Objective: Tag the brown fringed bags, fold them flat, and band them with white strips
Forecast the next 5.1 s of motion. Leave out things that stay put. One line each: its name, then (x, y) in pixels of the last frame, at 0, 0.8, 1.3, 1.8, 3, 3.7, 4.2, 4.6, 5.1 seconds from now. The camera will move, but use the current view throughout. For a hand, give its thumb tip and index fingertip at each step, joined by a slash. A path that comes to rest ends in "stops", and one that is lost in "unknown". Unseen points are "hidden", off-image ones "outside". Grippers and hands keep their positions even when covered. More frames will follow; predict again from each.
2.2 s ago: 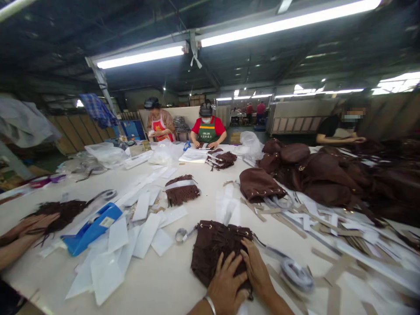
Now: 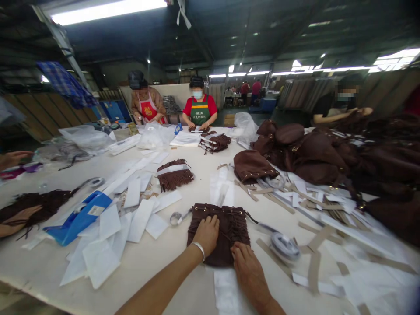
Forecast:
brown fringed bag: (220, 233) (219, 230) (215, 231) (214, 227) (197, 190) stops
small brown paper tag: hidden hidden hidden hidden hidden (154, 190) (182, 180) (189, 176) (192, 175)
left hand: (214, 230)/(220, 220) (208, 234)/(215, 219) (210, 233)/(210, 218) (217, 232)/(212, 214) unknown
right hand: (238, 256)/(230, 249) (221, 250)/(211, 239) (243, 217)/(240, 210) (226, 221)/(232, 208) (178, 199)/(176, 201) (179, 198)/(176, 201) (179, 184)/(179, 182) (187, 179)/(186, 181) (189, 177)/(189, 179)

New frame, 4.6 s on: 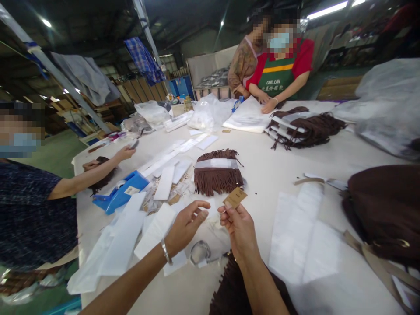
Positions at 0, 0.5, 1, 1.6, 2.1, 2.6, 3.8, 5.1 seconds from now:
small brown paper tag: (235, 198) (240, 198) (238, 199) (214, 206) (219, 210) (225, 212) (224, 223) (222, 216)
left hand: (208, 211)/(210, 205) (221, 224)/(221, 224) (212, 217)/(212, 220) (211, 207)/(212, 211) (219, 215)/(225, 199) (224, 206)/(223, 211) (225, 203)/(219, 217) (222, 238)/(226, 233)
right hand: (228, 205)/(226, 205) (233, 204)/(233, 203) (229, 205)/(229, 203) (216, 212)/(214, 217) (224, 213)/(221, 213) (234, 206)/(232, 201) (229, 212)/(224, 212) (235, 217)/(232, 217)

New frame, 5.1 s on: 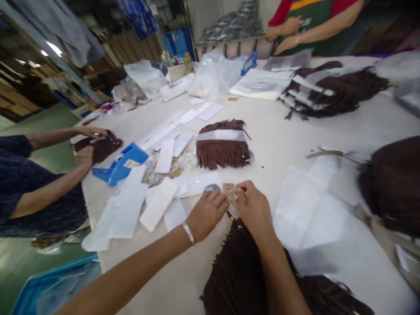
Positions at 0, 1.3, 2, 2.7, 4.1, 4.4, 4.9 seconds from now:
brown fringed bag: (241, 273) (248, 291) (248, 273) (246, 264) (259, 262) (246, 262) (251, 253)
small brown paper tag: (228, 189) (234, 193) (235, 194) (234, 193) (237, 197) stops
left hand: (228, 210)/(233, 205) (229, 210)/(229, 215) (225, 207)/(222, 214) (225, 207)/(225, 214) (232, 215)/(222, 216) (228, 214)/(223, 211) (228, 216)/(231, 215)
right hand: (242, 190)/(239, 190) (243, 199)/(239, 199) (242, 209)/(239, 214) (243, 206)/(239, 211) (241, 212)/(233, 211) (242, 207)/(236, 207) (247, 210)/(243, 212)

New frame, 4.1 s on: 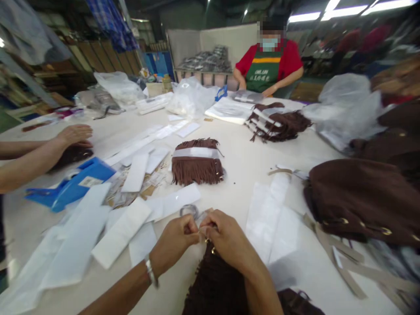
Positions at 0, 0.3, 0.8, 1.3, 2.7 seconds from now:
brown fringed bag: (222, 286) (217, 294) (222, 284) (223, 282) (217, 288)
left hand: (203, 235)/(193, 237) (199, 234)/(194, 232) (199, 236)/(202, 235) stops
right hand: (210, 230)/(203, 231) (212, 225)/(206, 226) (217, 228)/(213, 230) (217, 230)/(211, 232) (213, 232)/(208, 237)

